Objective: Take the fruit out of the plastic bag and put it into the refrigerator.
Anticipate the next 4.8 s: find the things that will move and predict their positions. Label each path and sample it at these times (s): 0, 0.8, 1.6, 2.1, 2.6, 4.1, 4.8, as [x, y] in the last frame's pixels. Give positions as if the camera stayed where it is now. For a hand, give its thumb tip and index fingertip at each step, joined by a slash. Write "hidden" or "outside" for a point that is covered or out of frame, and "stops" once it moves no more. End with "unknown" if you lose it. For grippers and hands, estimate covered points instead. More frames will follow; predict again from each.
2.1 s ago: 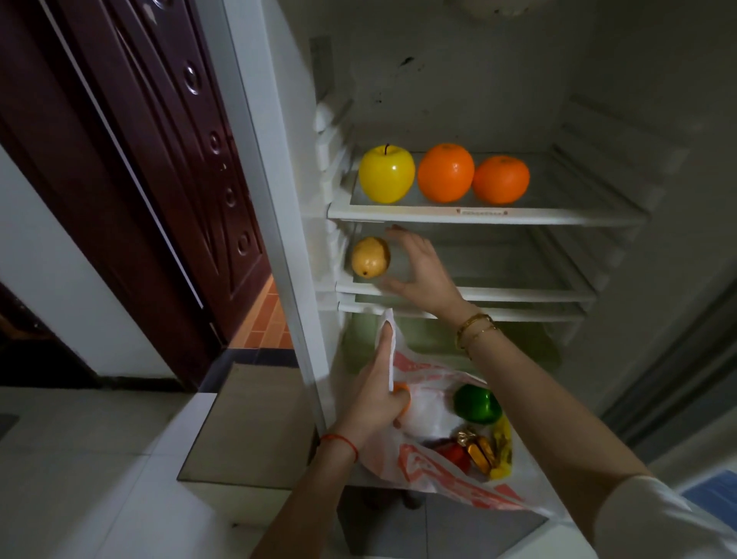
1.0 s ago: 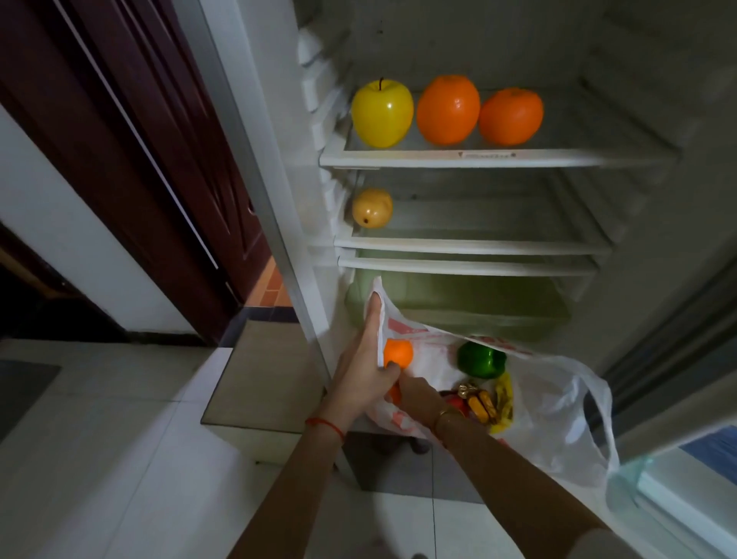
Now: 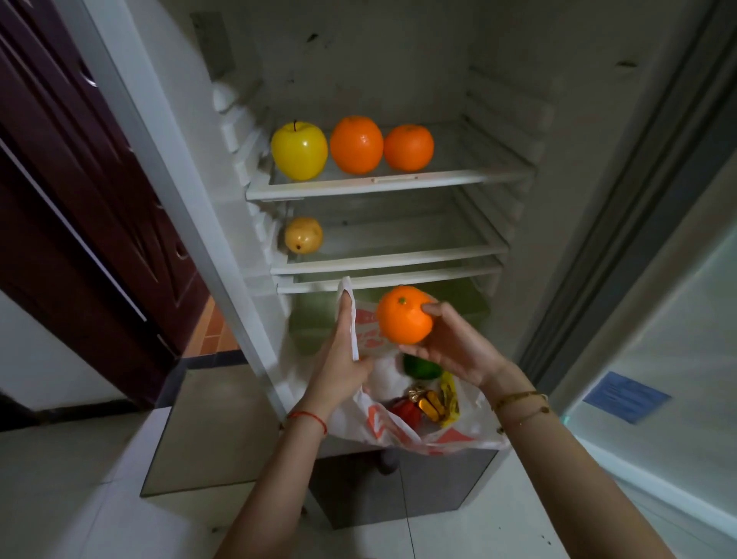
white plastic bag with red print: [409, 398] [422, 384] [408, 384] [423, 393] [421, 392] [393, 381] [414, 388]
large orange: [405, 315] [467, 137] stops
red bell pepper: [405, 413] [405, 413] [405, 413] [393, 422] [389, 418] [347, 224] [350, 226]
left hand: [377, 356]/[348, 279] [393, 340]/[354, 265] [369, 357]/[342, 281] [364, 383]/[334, 310] [365, 382]/[331, 307] [352, 356]/[320, 290] [360, 363]/[329, 294]
right hand: [417, 310]/[399, 294] [455, 129]/[488, 119] [401, 329]/[403, 341] [397, 436]/[399, 394] [386, 428]/[385, 396] [349, 244]/[379, 218] [417, 367]/[424, 362]

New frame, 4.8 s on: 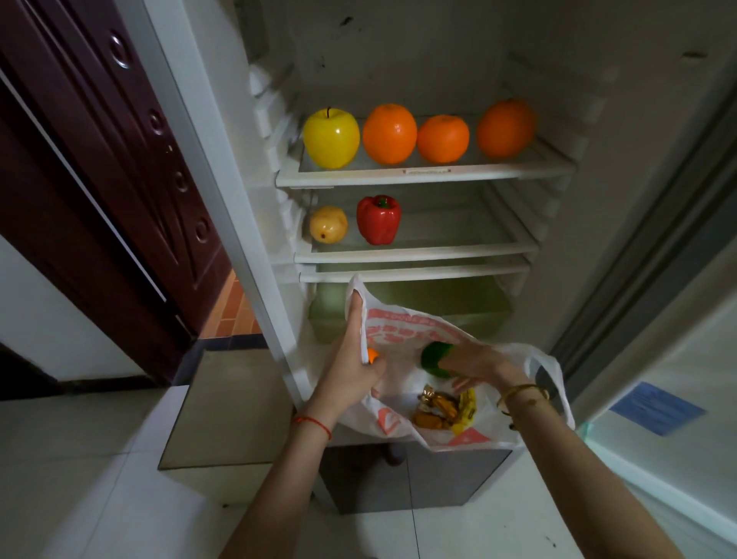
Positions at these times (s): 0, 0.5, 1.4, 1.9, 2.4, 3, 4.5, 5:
white plastic bag with red print: [438, 386] [442, 385] [442, 384] [438, 375] [428, 377] [453, 378] [457, 379] [451, 377]
large orange: [372, 356] [372, 356] [372, 356] [372, 356] [372, 356] [365, 359] [494, 218] [533, 138]
green bell pepper: [438, 358] [440, 361] [435, 257] [431, 213] stops
left hand: [382, 357]/[355, 287] [396, 362]/[365, 294] [397, 341]/[366, 267] [395, 338]/[365, 264] [383, 344]/[354, 275] [369, 354]/[336, 290] [406, 333]/[378, 265] [406, 327]/[376, 258]
right hand: [437, 365]/[443, 359] [440, 352]/[453, 359] [432, 266]/[452, 241] [422, 218]/[452, 193] [441, 238]/[449, 241] [360, 377]/[375, 343] [484, 241]/[512, 196] [503, 159]/[553, 129]

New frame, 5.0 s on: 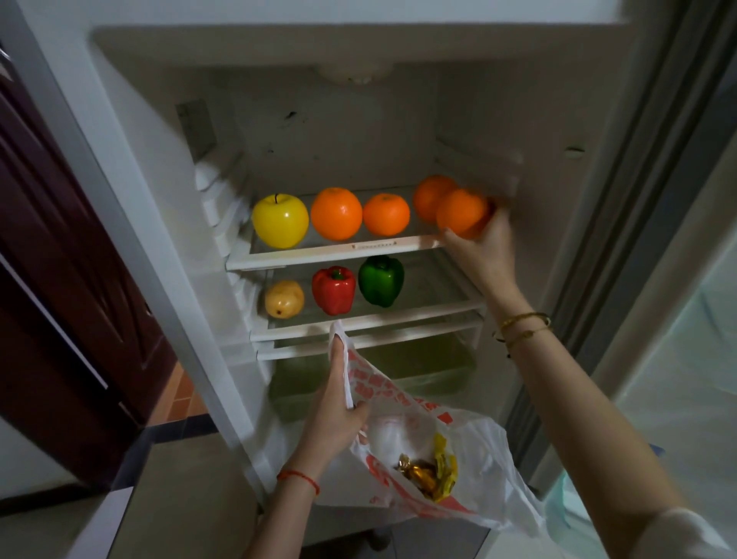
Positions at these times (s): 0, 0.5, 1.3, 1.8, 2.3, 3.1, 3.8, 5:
large orange: [463, 212] [449, 207] stops
gold-wrapped candies: [420, 475] [420, 475] [420, 475] [411, 472] [404, 470] [387, 480] [385, 487] [397, 467]
left hand: [370, 399]/[332, 331] [368, 393]/[328, 326] [371, 435]/[343, 360] [373, 443]/[351, 368] [372, 436]/[350, 363] [365, 438]/[339, 368] [365, 444]/[341, 368] [379, 446]/[360, 369]
right hand: [440, 231]/[479, 203] [423, 225]/[463, 201] [418, 470]/[425, 472] unknown

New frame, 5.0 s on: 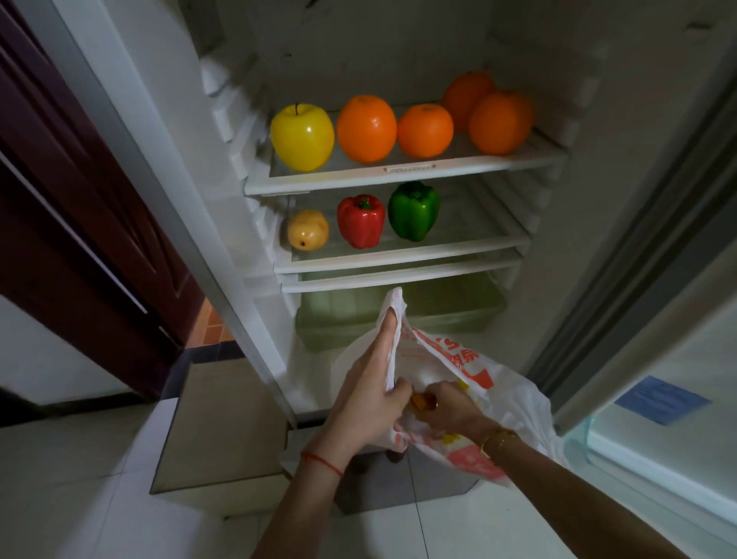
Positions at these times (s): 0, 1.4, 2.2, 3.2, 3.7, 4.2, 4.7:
white plastic bag with red print: [455, 398] [494, 411] [467, 392] [463, 376] [471, 383] [477, 399] [502, 414]
gold-wrapped candies: [423, 401] [596, 447] [613, 450] stops
yellow-wrapped candies: [454, 433] [454, 433] [454, 433] [456, 419] [445, 413] [479, 389] [672, 463]
left hand: [406, 381]/[390, 305] [478, 359]/[466, 277] [446, 378]/[442, 295] [435, 374]/[420, 298] [432, 378]/[420, 299] [462, 370]/[449, 289] [500, 374]/[486, 293]
right hand: [413, 411]/[423, 413] [584, 448]/[601, 467] [467, 404]/[464, 409] [464, 417]/[454, 399] [460, 417]/[455, 407] [470, 397]/[480, 388] [659, 454]/[669, 473]

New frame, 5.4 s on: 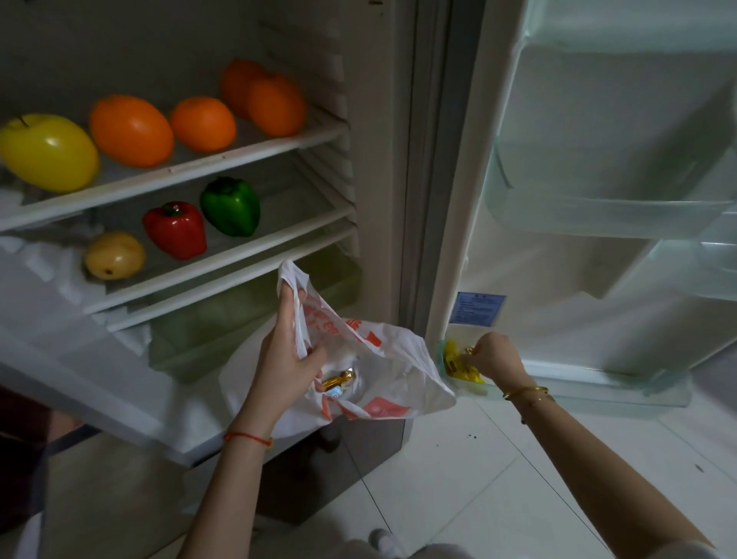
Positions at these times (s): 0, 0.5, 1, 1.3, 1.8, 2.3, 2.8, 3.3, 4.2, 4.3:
white plastic bag with red print: [346, 369] [336, 364] [339, 364] [339, 363] [338, 360] [361, 361] [366, 358] [366, 360] [314, 369] [298, 387]
blue and gold wrapped candies: [336, 383] [336, 383] [321, 387] [318, 395] [321, 361] [447, 321] [485, 344] [472, 355] hidden hidden
left hand: [326, 340]/[282, 273] [303, 360]/[260, 283] [279, 366]/[238, 295] [279, 360]/[236, 292] [301, 343]/[252, 274] [350, 322]/[313, 248] [351, 331]/[315, 255] [342, 341]/[305, 263] [217, 364]/[154, 306] [173, 393]/[98, 336]
right hand: [463, 357]/[480, 366] [339, 366]/[340, 360] [324, 394]/[329, 381] [318, 405]/[317, 382] [315, 374]/[321, 364] [438, 324]/[453, 335] [476, 346]/[484, 364] [454, 358]/[477, 363] [361, 313]/[384, 327] [325, 319]/[348, 329]

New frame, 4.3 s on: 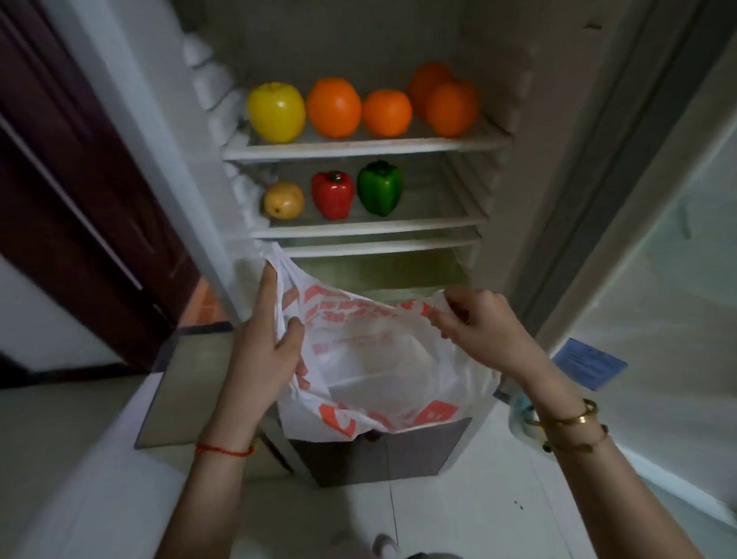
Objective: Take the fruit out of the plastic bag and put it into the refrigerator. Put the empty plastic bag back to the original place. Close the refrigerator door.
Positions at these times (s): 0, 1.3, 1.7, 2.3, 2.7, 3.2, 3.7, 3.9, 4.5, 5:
white plastic bag with red print: [374, 363] [184, 376] [221, 365] [225, 375] [220, 397] [220, 397] [220, 397] [220, 397] hidden hidden
left hand: [295, 317]/[266, 253] [74, 353]/[92, 364] [161, 364]/[165, 366] [170, 366]/[174, 373] [105, 336]/[115, 315] [125, 376]/[143, 342] outside/[347, 528] outside outside outside
right hand: [429, 308]/[445, 326] [171, 313]/[180, 306] [209, 318]/[218, 306] [190, 322]/[204, 310] [164, 341]/[187, 323] [235, 448]/[272, 405] outside outside outside outside

